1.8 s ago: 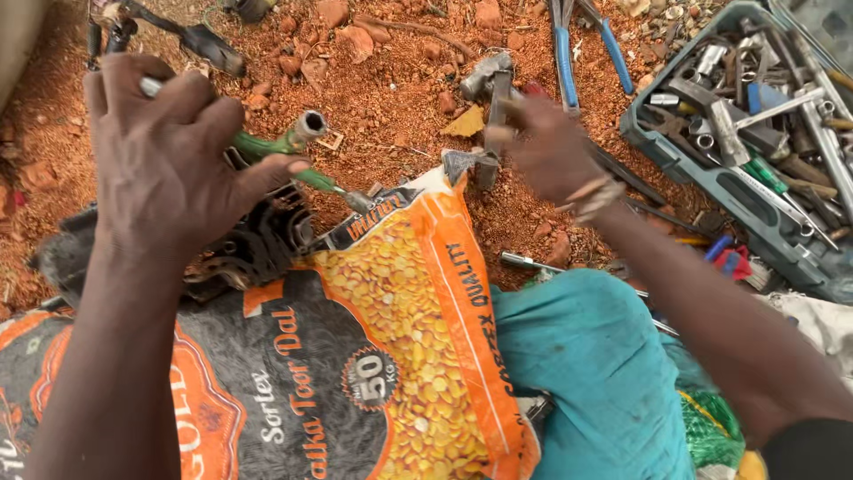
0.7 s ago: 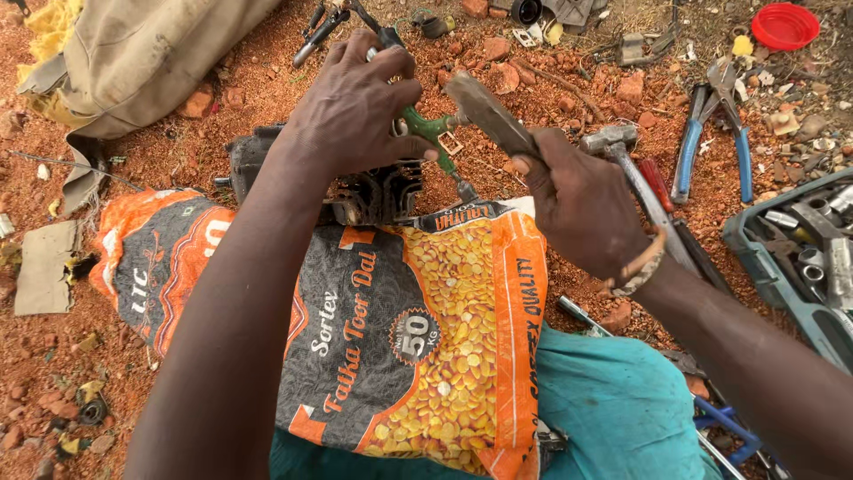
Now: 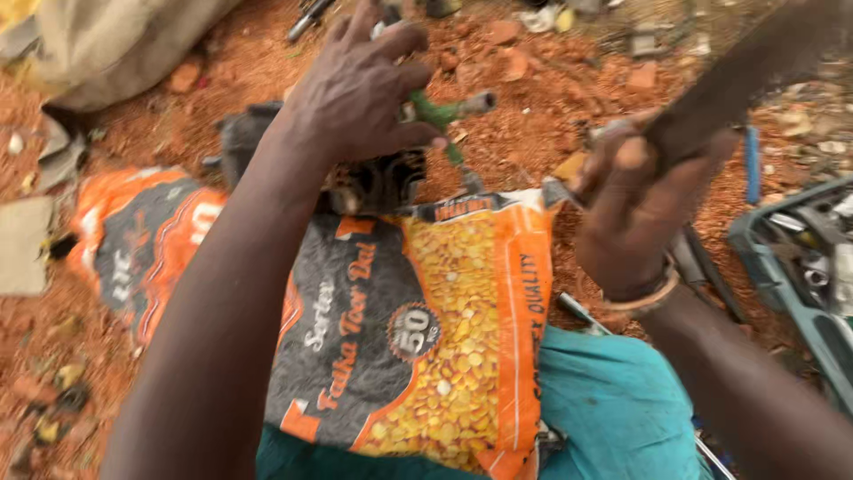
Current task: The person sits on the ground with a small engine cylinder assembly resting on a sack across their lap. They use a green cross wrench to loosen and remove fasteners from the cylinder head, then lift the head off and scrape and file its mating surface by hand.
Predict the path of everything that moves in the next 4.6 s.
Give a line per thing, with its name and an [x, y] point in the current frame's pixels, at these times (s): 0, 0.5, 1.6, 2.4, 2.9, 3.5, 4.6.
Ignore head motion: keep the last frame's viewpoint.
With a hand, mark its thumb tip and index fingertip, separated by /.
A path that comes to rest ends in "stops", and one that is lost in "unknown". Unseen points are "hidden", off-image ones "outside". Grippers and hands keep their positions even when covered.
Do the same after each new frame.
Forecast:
green cross wrench: [432, 113] [436, 117] [445, 131] [425, 140] [412, 145] [429, 149] [436, 141]
flat metal file: [733, 87] [568, 187] [603, 250] stops
left hand: [444, 146]/[415, 92] [441, 148]/[414, 85] [447, 238]/[448, 238] [385, 110]/[402, 81] [391, 281]/[360, 278] [242, 279]/[226, 274] [197, 336]/[204, 333]
right hand: [575, 142]/[571, 130] [529, 182]/[553, 150] [458, 99]/[458, 48] [532, 191]/[530, 189] [419, 145]/[448, 144] [457, 146]/[478, 138] [464, 169]/[432, 151]

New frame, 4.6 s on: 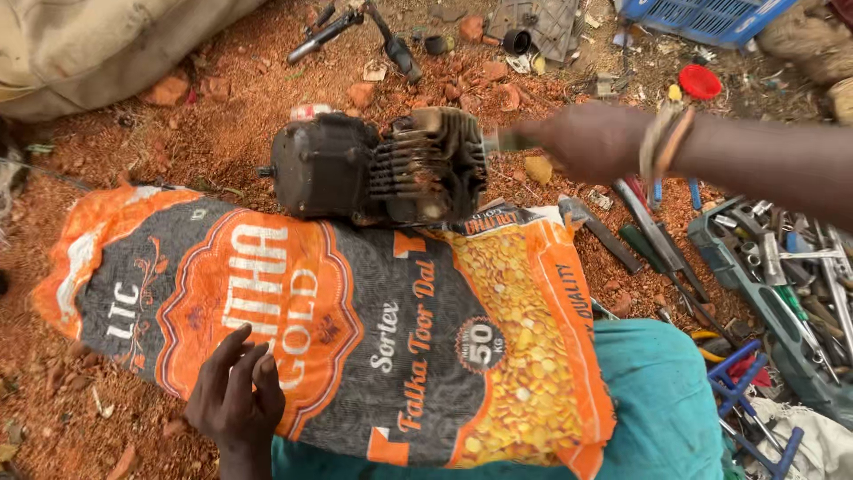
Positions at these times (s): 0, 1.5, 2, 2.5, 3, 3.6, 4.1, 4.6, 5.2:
green cross wrench: [513, 139] [538, 133] [541, 129] [538, 139] [533, 140] [538, 131] [535, 137] [542, 138] [543, 127]
left hand: [264, 348]/[261, 347] [251, 343]/[256, 338] [247, 342]/[254, 338] [250, 340]/[252, 334] [249, 338]/[251, 334] [249, 337]/[252, 332] [243, 340]/[247, 334] [241, 336]/[247, 329] [239, 334]/[245, 327]
right hand: [543, 162]/[504, 148] [557, 162]/[544, 127] [558, 133]/[556, 110] [562, 142]/[542, 78] [557, 161]/[503, 124] [556, 141]/[562, 106] [554, 165]/[509, 112] [555, 146]/[520, 93] [564, 132]/[555, 89]

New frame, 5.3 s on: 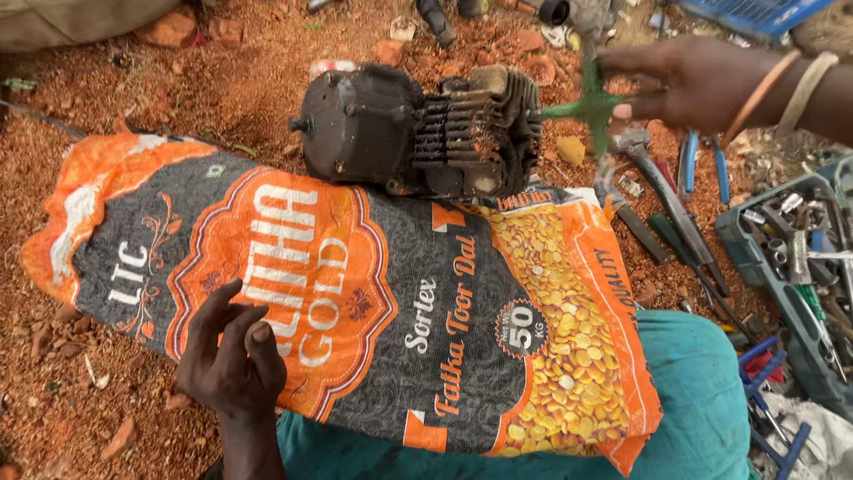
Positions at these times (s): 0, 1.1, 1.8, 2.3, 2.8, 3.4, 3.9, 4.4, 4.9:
green cross wrench: [594, 108] [594, 113] [597, 121] [588, 112] [594, 114] [594, 116] [569, 109] [632, 121] [619, 129]
left hand: [257, 315]/[259, 308] [250, 312]/[256, 307] [252, 312]/[256, 305] [258, 309]/[262, 302] [250, 309]/[257, 305] [243, 311]/[251, 307] [219, 383]/[223, 373] [314, 357]/[306, 349] [504, 164]/[500, 160]
right hand: [626, 119]/[591, 70] [621, 108]/[597, 102] [612, 130]/[608, 22] [616, 144]/[571, 91] [615, 125]/[602, 56] [631, 131]/[624, 106] [594, 129]/[597, 111] [648, 128]/[640, 123] [637, 128]/[628, 127]

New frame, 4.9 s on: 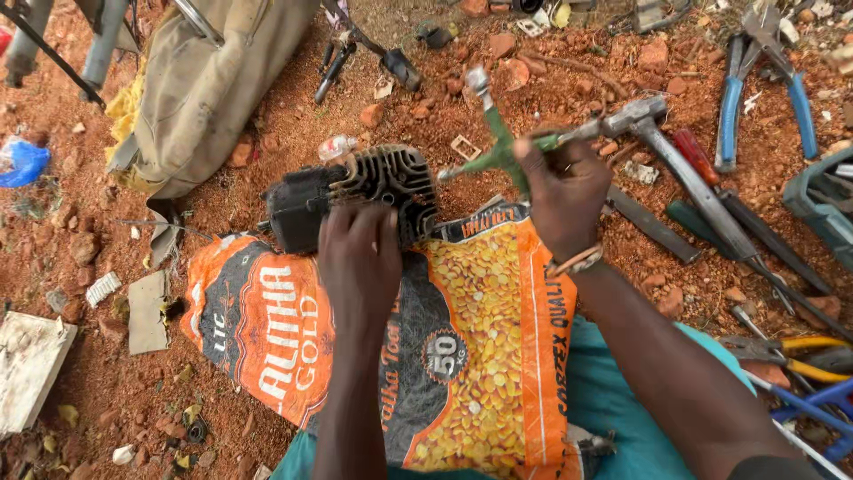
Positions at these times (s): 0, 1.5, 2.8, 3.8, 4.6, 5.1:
green cross wrench: [510, 151] [445, 161] [442, 151] [622, 126] [712, 181] [693, 187]
left hand: [388, 221]/[386, 218] [395, 131]/[411, 113] [411, 306]/[424, 315] [474, 279]/[473, 263] [601, 220]/[618, 210] [595, 230]/[601, 224]
right hand: [524, 147]/[527, 142] [434, 166]/[450, 153] [454, 151]/[458, 137] [635, 115]/[648, 116] [768, 184]/[760, 185] [718, 187]/[723, 183]

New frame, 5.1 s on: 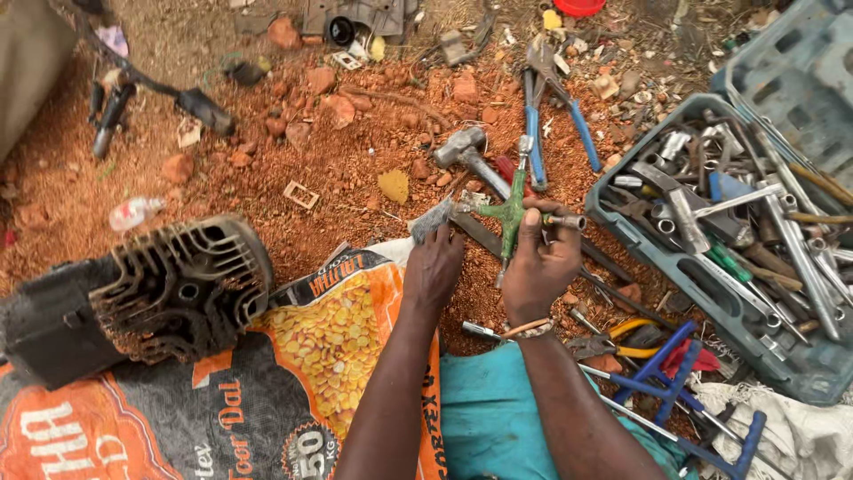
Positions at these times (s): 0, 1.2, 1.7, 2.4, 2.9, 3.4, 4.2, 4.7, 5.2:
green cross wrench: [512, 213] [392, 240] [245, 270] [197, 261] [189, 253] [206, 252] [221, 240] [211, 254] [178, 308]
left hand: [448, 254]/[452, 247] outside outside outside [133, 225]/[118, 220] [172, 256]/[102, 248] [219, 264]/[141, 266] [263, 307]/[212, 279] [146, 241]/[136, 186]
right hand: [530, 211]/[534, 206] [426, 224]/[429, 215] [269, 270]/[269, 250] [170, 264]/[197, 237] [136, 288]/[148, 245] [192, 266]/[218, 252] [201, 269]/[213, 253] [147, 194]/[114, 204] [159, 286]/[181, 254]

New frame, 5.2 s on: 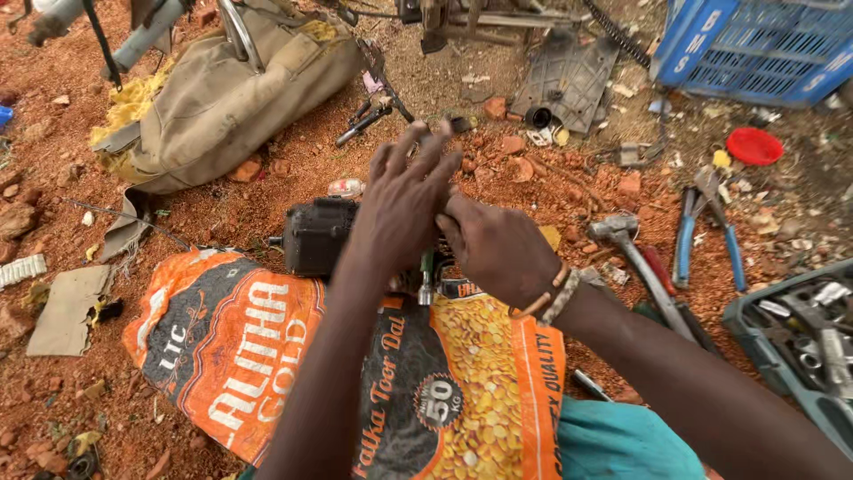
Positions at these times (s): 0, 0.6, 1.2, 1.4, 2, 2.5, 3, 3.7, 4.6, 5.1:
green cross wrench: [429, 247] [442, 208] [438, 221] [443, 220] [466, 211] [483, 211] [473, 215] [467, 219] [445, 219] [511, 215]
left hand: [431, 198]/[443, 164] [411, 431]/[405, 432] [371, 399]/[364, 410] [313, 358]/[310, 355] [237, 361]/[242, 359] [240, 358]/[245, 355] [243, 358]/[247, 357] [97, 411]/[105, 396] [116, 395]/[117, 382] [113, 396]/[112, 387]
right hand: [441, 225]/[448, 214] [463, 200]/[486, 215] [456, 227]/[442, 205] [478, 221]/[444, 222] [502, 235]/[463, 231] [497, 229]/[472, 199] [481, 224]/[482, 183] [469, 231]/[469, 206] [518, 216]/[459, 211] [557, 202]/[509, 183]

